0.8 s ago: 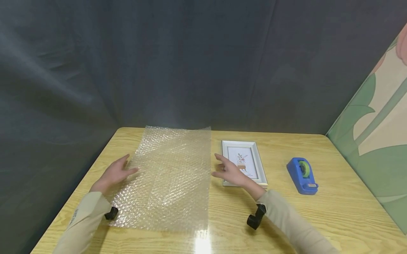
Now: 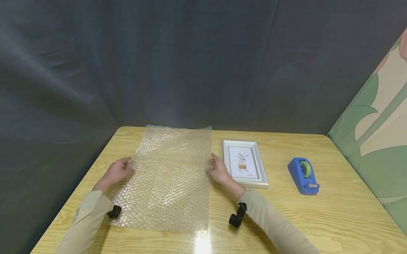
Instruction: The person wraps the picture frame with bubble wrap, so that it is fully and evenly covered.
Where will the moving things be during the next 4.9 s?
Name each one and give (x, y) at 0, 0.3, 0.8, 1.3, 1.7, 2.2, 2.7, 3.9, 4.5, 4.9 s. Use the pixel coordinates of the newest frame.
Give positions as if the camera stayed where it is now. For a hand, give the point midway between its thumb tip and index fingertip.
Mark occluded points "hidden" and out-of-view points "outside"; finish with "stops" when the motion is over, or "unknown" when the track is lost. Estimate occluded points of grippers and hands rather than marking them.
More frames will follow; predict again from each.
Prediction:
left hand: (137, 163) (136, 162) (141, 158) (143, 158) (134, 165) (126, 176) (132, 164) (118, 177) (133, 159) (194, 149)
right hand: (215, 162) (215, 161) (219, 167) (219, 173) (224, 162) (227, 156) (234, 163) (235, 153) (244, 149) (261, 146)

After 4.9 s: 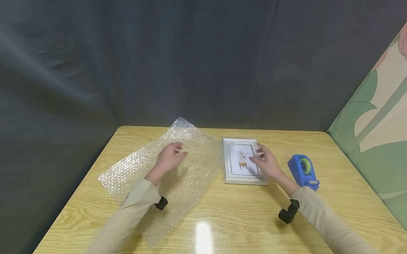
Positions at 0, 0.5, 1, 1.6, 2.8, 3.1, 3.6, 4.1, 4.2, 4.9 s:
white picture frame: (244, 161) (244, 161) (244, 161) (246, 164) (254, 173) (255, 173) (259, 170) (255, 158) (253, 157) (218, 151)
left hand: (189, 148) (233, 159) (236, 172) (236, 174) (241, 177) (242, 174) (246, 171) (241, 159) (238, 158) (203, 153)
right hand: (258, 150) (267, 155) (266, 161) (268, 168) (276, 174) (275, 174) (283, 172) (280, 161) (277, 159) (240, 152)

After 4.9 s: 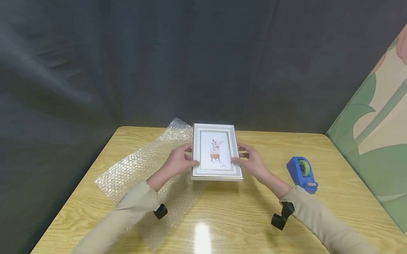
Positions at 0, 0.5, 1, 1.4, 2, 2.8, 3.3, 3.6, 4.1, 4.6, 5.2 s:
white picture frame: (216, 151) (190, 155) (177, 159) (173, 162) (170, 166) stops
left hand: (201, 154) (176, 158) (164, 162) (160, 166) (158, 169) (158, 176) (158, 175) (158, 175) (157, 168) (158, 163) (158, 164)
right hand: (238, 151) (214, 157) (201, 162) (196, 165) (192, 168) (191, 176) (191, 175) (191, 175) (192, 179) (190, 204) (183, 211)

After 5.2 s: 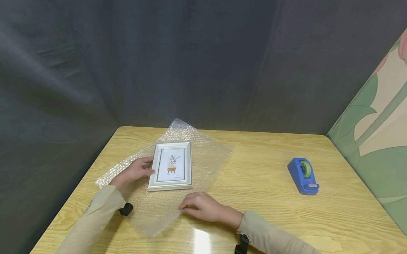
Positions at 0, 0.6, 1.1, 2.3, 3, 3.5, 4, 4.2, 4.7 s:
clear bubble wrap sheet: (168, 176) (169, 176) (181, 174) (182, 171) (184, 171) (184, 171) (186, 172) (190, 173) (193, 175)
white picture frame: (172, 165) (171, 165) (182, 168) (182, 167) (182, 167) (183, 168) (184, 169) (189, 171) (192, 172)
left hand: (159, 164) (159, 165) (171, 169) (165, 153) (174, 163) (174, 166) (176, 167) (179, 169) (182, 171)
right hand: (184, 211) (183, 206) (195, 194) (201, 171) (202, 174) (202, 174) (204, 171) (208, 174) (212, 159)

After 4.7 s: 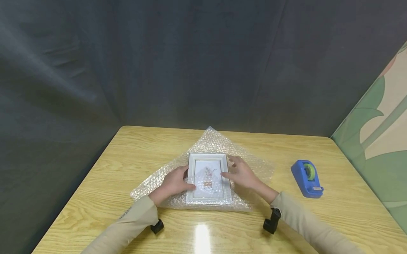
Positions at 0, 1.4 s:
right hand: (229, 165) (228, 139)

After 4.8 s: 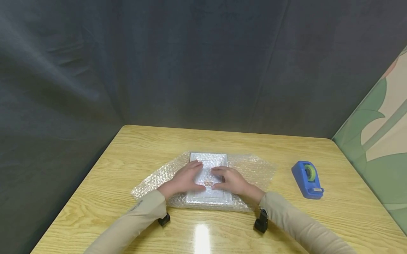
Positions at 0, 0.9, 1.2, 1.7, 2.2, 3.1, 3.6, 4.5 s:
right hand: (216, 179) (236, 170) (269, 162) (280, 163) (274, 168) (250, 163) (229, 165) (217, 173)

